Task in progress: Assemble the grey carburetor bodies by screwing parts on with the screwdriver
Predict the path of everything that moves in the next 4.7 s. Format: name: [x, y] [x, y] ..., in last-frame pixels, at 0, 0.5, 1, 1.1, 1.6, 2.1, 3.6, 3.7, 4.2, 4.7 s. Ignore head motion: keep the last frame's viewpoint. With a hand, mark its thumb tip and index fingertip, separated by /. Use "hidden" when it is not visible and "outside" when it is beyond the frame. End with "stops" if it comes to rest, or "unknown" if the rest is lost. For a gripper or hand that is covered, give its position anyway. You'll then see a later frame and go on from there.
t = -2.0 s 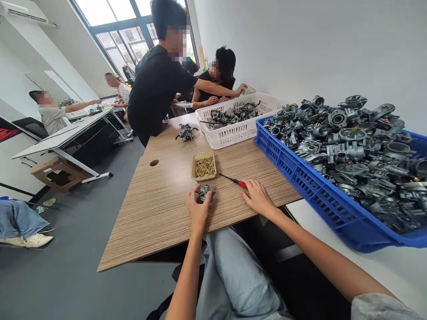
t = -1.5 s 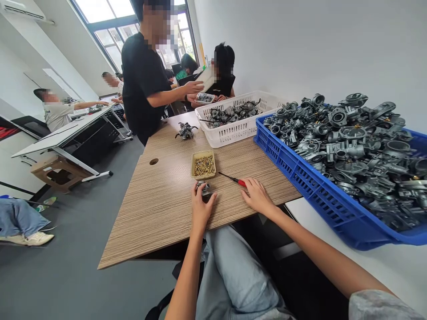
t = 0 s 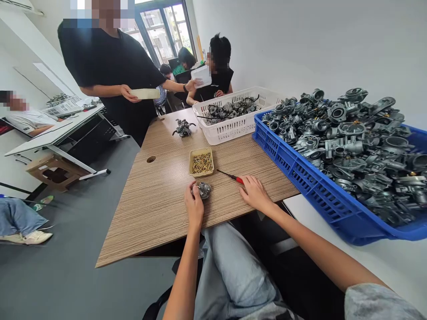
small brass screw: hidden hidden hidden hidden hidden hidden hidden hidden [204, 165] [197, 185]
left hand: [195, 187]/[198, 182] [211, 189]/[203, 179] [199, 187]/[198, 182] [196, 187]/[196, 183] [200, 167]/[203, 166] [202, 164]/[204, 164] [207, 167]/[209, 167] [207, 167]/[209, 168] [203, 164]/[203, 166] [198, 192]/[198, 193]

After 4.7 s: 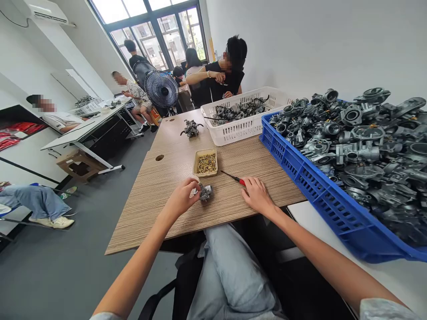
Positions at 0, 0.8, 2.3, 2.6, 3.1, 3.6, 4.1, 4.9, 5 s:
red-handled screwdriver: [238, 180] [238, 180] [232, 188] [231, 190] [229, 192] stops
left hand: [200, 192]/[200, 193] [201, 194]/[201, 195] [214, 195]/[215, 193] stops
right hand: [243, 189]/[241, 181] [243, 189]/[241, 181] [244, 189]/[232, 187] [244, 190]/[231, 189] [241, 196]/[231, 194] [232, 198]/[237, 198] [236, 203]/[233, 195] [232, 198]/[239, 197] [233, 200]/[236, 196]

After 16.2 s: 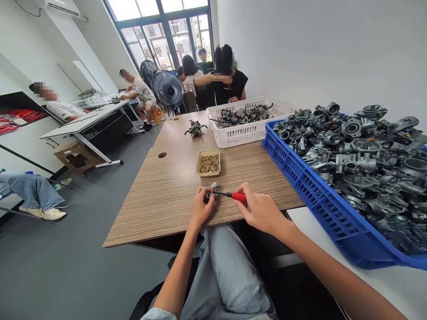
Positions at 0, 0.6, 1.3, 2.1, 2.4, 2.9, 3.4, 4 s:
left hand: [213, 194]/[214, 192] [213, 193]/[214, 192] [212, 194]/[214, 192] [212, 194]/[214, 192] [212, 194]/[214, 192] [213, 194]/[214, 192] [213, 194]/[208, 183] [213, 194]/[209, 183]

